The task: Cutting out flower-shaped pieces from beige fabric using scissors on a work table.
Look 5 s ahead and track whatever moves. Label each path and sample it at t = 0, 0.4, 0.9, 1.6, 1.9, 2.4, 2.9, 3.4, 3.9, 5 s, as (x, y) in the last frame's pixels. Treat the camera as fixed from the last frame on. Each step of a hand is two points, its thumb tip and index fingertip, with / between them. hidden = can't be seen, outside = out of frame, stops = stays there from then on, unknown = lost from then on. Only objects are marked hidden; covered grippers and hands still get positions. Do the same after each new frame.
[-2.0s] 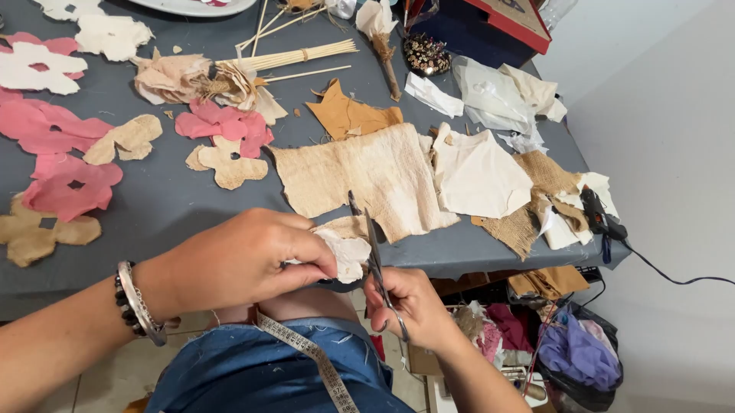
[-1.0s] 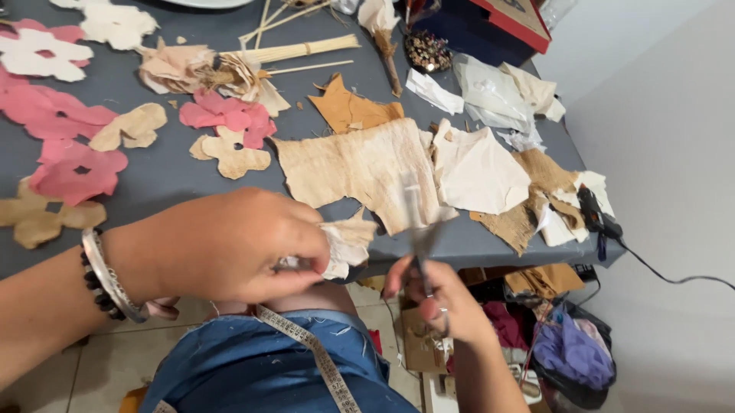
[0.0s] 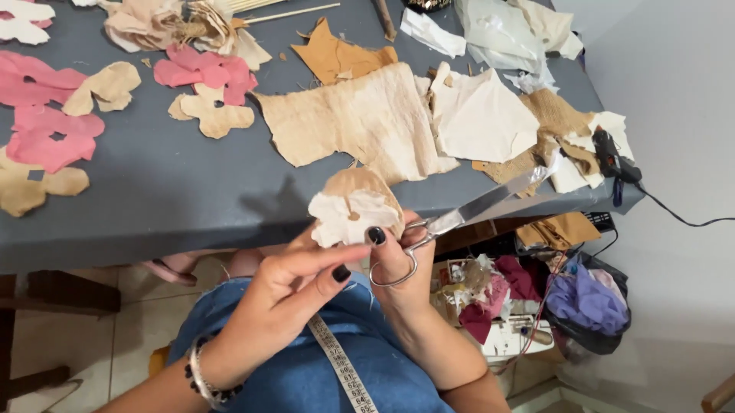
metal scissors: (446, 224) (435, 218) (355, 282) (346, 226) (360, 214) (364, 207) (365, 213) (368, 218) (361, 214) (341, 236)
white flower-shaped template: (351, 218) (329, 207) (290, 180) (321, 196) (338, 200) (340, 205) (332, 204) (325, 199) (304, 180) (284, 194)
small beige fabric piece: (358, 189) (302, 187) (257, 162) (283, 192) (313, 201) (313, 205) (300, 205) (291, 198) (261, 172) (264, 171)
left hand: (345, 271)/(369, 248) (327, 228)/(329, 197) (300, 201)/(297, 164) (320, 224)/(320, 186) (342, 256)/(335, 199) (337, 308)/(339, 206) (325, 301)/(325, 203) (304, 283)/(324, 195) (306, 210)/(298, 170) (290, 218)/(297, 205)
right hand: (376, 232)/(384, 230) (362, 229)/(366, 224) (362, 336)/(358, 332) (339, 281)/(336, 276) (352, 272)/(333, 268) (359, 276)/(352, 275) (350, 278)/(353, 274) (351, 271)/(365, 269) (341, 255)/(354, 267) (322, 281)/(345, 284)

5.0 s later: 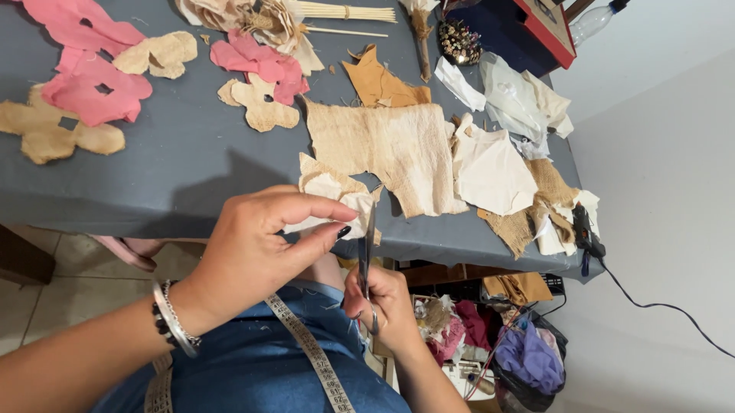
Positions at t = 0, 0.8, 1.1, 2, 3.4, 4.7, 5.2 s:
metal scissors: (366, 255) (365, 267) (365, 268) (373, 234) (396, 252) (332, 271) (337, 265)
white flower-shaped template: (341, 204) (342, 209) (345, 209) (356, 253) (289, 281) (317, 214) (317, 211)
small beige fabric piece: (327, 178) (339, 180) (342, 178) (338, 232) (316, 263) (301, 191) (303, 186)
left hand: (340, 229)/(352, 218) (340, 225)/(346, 230) (340, 227)/(352, 228) (353, 277)/(367, 238) (262, 298)/(271, 238) (307, 231)/(297, 243) (310, 230)/(294, 246)
right hand: (345, 296)/(358, 303) (342, 308)/(362, 309) (340, 306)/(358, 315) (360, 299)/(346, 298) (330, 274)/(331, 265) (330, 318)/(316, 305) (330, 312)/(325, 307)

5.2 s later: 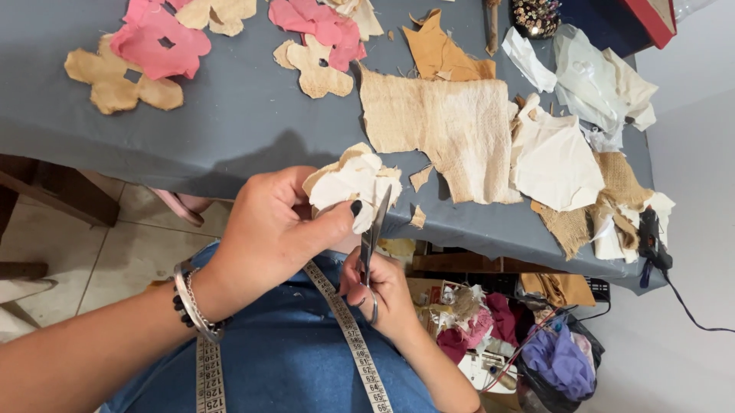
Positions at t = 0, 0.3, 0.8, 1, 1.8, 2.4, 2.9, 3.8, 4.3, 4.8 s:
metal scissors: (369, 247) (365, 244) (362, 239) (370, 238) (370, 236) (377, 239) (386, 235) (417, 229) (414, 224) (411, 221)
white flower-shaped template: (354, 189) (346, 185) (343, 180) (344, 187) (345, 207) (355, 212) (355, 197) (384, 183) (380, 183) (379, 170)
small beige fabric piece: (342, 162) (342, 153) (346, 155) (351, 165) (365, 185) (376, 184) (381, 177) (410, 183) (397, 168) (394, 154)
left hand: (344, 209)/(327, 224) (333, 203)/(326, 212) (327, 200)/(305, 210) (347, 210)/(353, 199) (359, 209)/(345, 210) (366, 208)/(362, 201) (365, 197)/(360, 190) (386, 193)/(329, 169) (375, 201)/(361, 201) (372, 190)/(384, 127)
right hand: (357, 295)/(353, 287) (349, 291)/(353, 297) (343, 288)/(353, 292) (356, 288)/(355, 284) (360, 288)/(357, 281) (369, 285)/(360, 278) (362, 274)/(367, 285) (407, 288)/(398, 273) (395, 273)/(403, 271) (387, 267)/(411, 268)

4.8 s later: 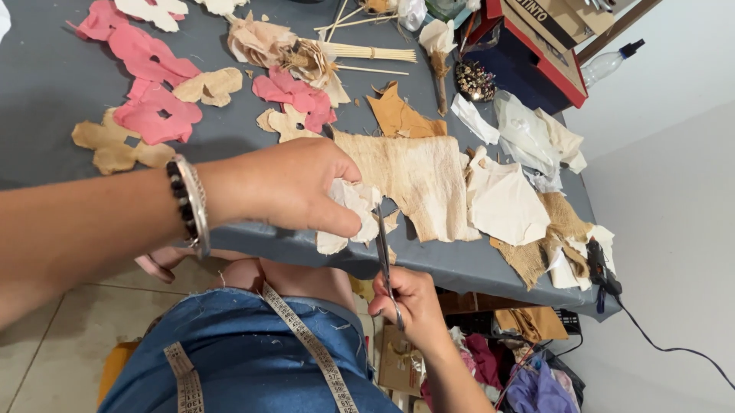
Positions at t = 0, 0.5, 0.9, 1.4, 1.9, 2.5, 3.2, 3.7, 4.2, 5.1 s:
metal scissors: (385, 258) (382, 253) (440, 210) (376, 131) (350, 98) (322, 90) (373, 262) (319, 276) (316, 276) (289, 315)
white flower-shaped template: (354, 212) (346, 201) (333, 182) (320, 188) (284, 162) (241, 114) stops
small beige fabric piece: (366, 197) (361, 188) (349, 163) (328, 162) (262, 134) (243, 168) (297, 191) (317, 218) (308, 225) (243, 198)
left hand: (349, 229)/(356, 176) (343, 216)/(343, 193) (340, 178)/(333, 191) (318, 195)/(329, 171) (239, 186)/(249, 149) (194, 179)/(183, 204) (278, 193)/(286, 189) (304, 225)/(295, 220) (297, 228)/(290, 232) (240, 209)/(244, 200)
right hand: (365, 301)/(388, 303) (367, 297)/(383, 305) (412, 247)/(409, 245) (326, 168)/(341, 132) (289, 130)/(303, 122) (287, 133)/(280, 118) (381, 328)/(331, 306) (317, 334)/(305, 311) (312, 331)/(307, 316) (302, 374)/(287, 346)

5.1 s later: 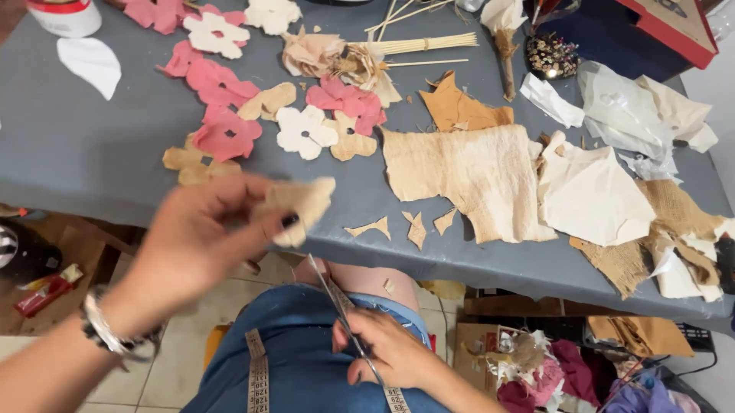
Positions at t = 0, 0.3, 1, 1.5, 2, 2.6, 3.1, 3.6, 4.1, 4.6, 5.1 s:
metal scissors: (343, 315) (364, 315) (458, 196) (409, 187) stops
small beige fabric piece: (297, 206) (327, 156) (303, 141) stops
beige fabric flower on a stick: (362, 65) (362, 65) (362, 65) (356, 63) outside outside outside outside outside outside outside
left hand: (289, 220)/(294, 211) (322, 158)/(327, 126) (317, 59)/(331, 51) (316, 41)/(311, 20) (295, 8)/(292, 8) (288, 16)/(290, 16) (285, 18)/(286, 19) outside outside outside outside
right hand: (350, 375)/(342, 345) (381, 368)/(353, 344) (474, 225)/(480, 200) (419, 65)/(412, 54) outside outside outside outside outside outside outside

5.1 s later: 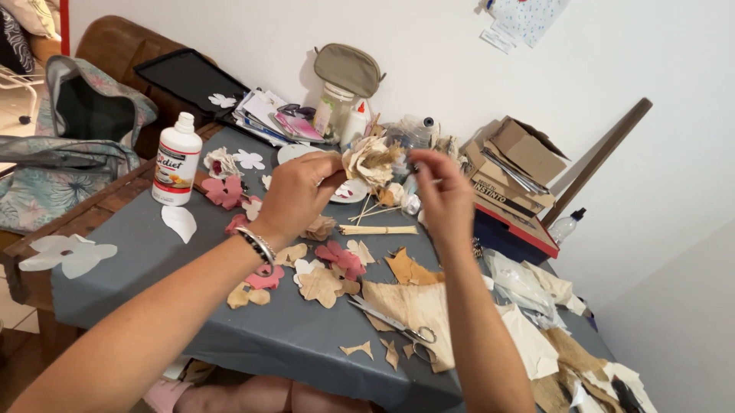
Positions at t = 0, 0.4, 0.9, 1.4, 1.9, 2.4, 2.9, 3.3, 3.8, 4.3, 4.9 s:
beige fabric flower on a stick: (371, 161) (377, 191) (371, 213) (364, 224) (326, 292) (321, 369) (326, 383) (315, 401) (309, 408) outside (307, 397)
left hand: (351, 172)/(354, 174) (347, 196)/(356, 196) (352, 219)/(362, 206) (347, 226)/(355, 216) (304, 313)/(312, 293) (300, 381)/(306, 357) (311, 392)/(314, 372) (305, 404)/(309, 392) (297, 411)/(307, 400) outside/(309, 408) (289, 407)/(287, 400)
right hand: (417, 170)/(410, 162) (394, 195)/(398, 181) (383, 210)/(384, 204) (380, 218)/(381, 214) (371, 283)/(370, 273) (339, 363)/(346, 362) (367, 382)/(362, 374) outside/(333, 390) (333, 407)/(329, 400) outside/(337, 381) (322, 410)/(324, 393)

